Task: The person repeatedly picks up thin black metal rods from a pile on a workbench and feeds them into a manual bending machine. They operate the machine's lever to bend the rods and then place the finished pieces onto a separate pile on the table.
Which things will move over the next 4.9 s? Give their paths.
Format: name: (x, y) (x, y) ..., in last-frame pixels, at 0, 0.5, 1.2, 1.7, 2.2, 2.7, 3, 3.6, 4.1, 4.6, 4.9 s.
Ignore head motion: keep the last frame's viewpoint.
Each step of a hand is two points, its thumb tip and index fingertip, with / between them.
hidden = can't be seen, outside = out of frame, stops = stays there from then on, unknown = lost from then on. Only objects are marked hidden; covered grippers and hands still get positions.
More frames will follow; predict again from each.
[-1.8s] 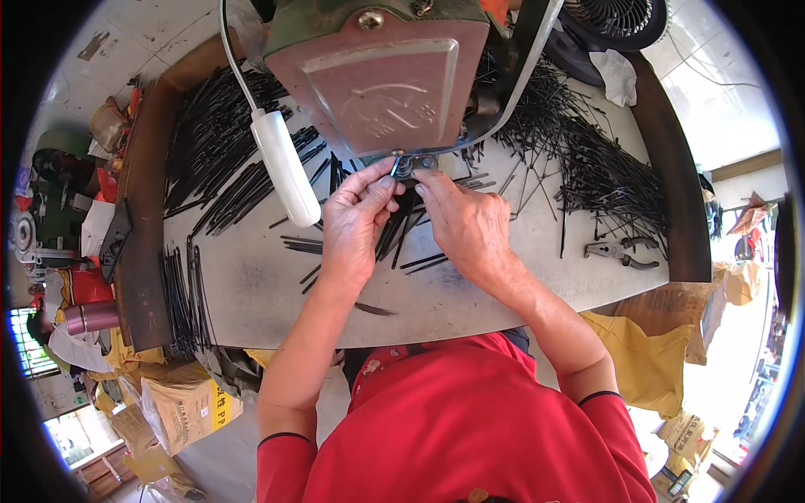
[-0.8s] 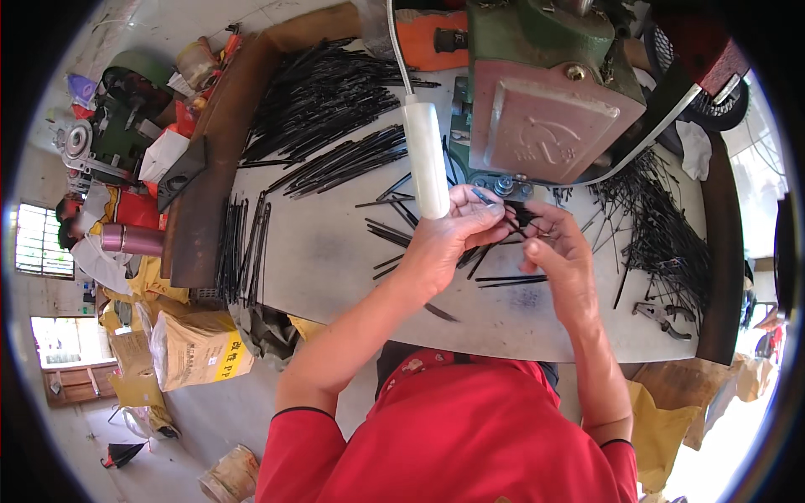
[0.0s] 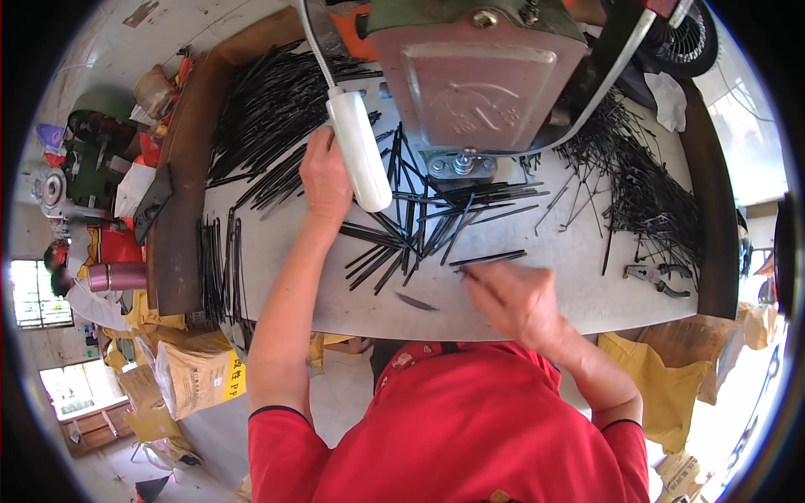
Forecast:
short black metal rod: (516, 224) (503, 216) (489, 199) (490, 200) (486, 200) (480, 198) (480, 199) (500, 200) (468, 206) (483, 213) (487, 216)
black metal channel rod: hidden hidden (435, 230) (443, 235) (438, 229) (450, 231) (449, 231) (437, 241) (454, 261) (460, 266) (458, 272)
left hand: (353, 146)/(350, 136) (391, 148)/(401, 140) (451, 181)/(447, 166) (452, 178)/(450, 162) (453, 177)/(451, 163) (457, 179)/(453, 161) (456, 178)/(452, 161) (459, 180)/(450, 172) (467, 242)/(466, 227) (473, 241)/(475, 223) (475, 245)/(477, 229)
right hand: (481, 283)/(475, 262) (498, 202)/(484, 202) (483, 181)/(470, 182) (482, 180)/(470, 180) (480, 179)/(468, 177) (475, 186)/(469, 181) (476, 186)/(470, 181) (484, 173)/(474, 182) (468, 210)/(463, 194) (493, 211)/(488, 194) (495, 215)/(495, 202)

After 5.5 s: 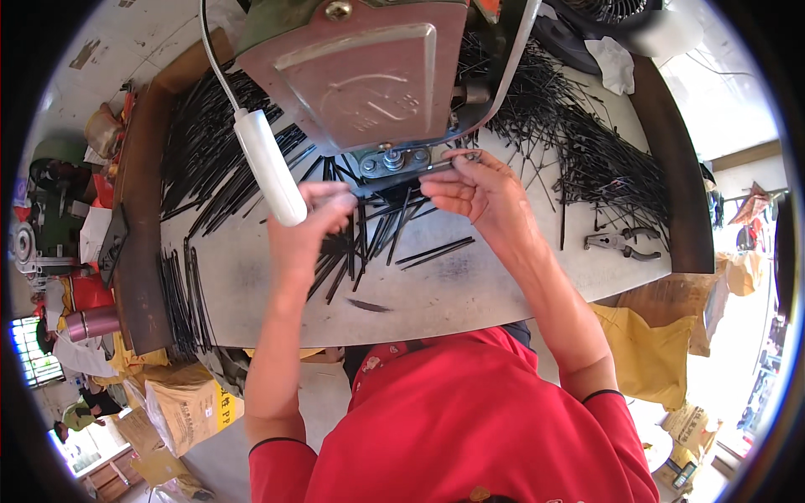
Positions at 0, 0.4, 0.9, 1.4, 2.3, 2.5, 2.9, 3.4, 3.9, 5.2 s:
short black metal rod: (438, 166) (436, 154) (439, 153) (436, 156) (437, 159) (438, 154) (438, 153) (439, 154) (424, 152) (369, 171)
black metal channel rod: (358, 191) (342, 170) (344, 167) (344, 175) (347, 177) (344, 175) (345, 173) (348, 172) (336, 165) (378, 232)
left hand: (349, 199)/(344, 187) (345, 166)/(333, 165) (351, 161)/(341, 163) (351, 168)/(339, 170) (347, 173)/(339, 174) (346, 172)/(337, 174) (349, 172)/(345, 173) (352, 169)/(347, 169) (343, 165)/(332, 157) (386, 168)/(383, 162)
right hand: (464, 157)/(447, 156) (461, 151)/(446, 149) (463, 153)/(447, 152) (464, 152)/(446, 150) (457, 154)/(440, 155) (462, 149)/(444, 151) (459, 149)/(441, 150) (464, 150)/(446, 152) (459, 131)/(447, 134) (410, 186)/(417, 187)

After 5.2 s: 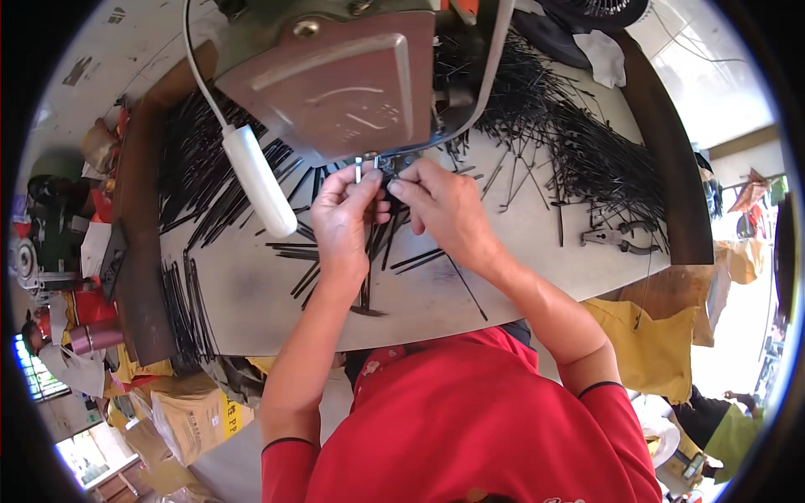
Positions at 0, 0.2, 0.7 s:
right hand: (399, 192)/(406, 192) (397, 175)/(399, 179) (396, 171)/(392, 175)

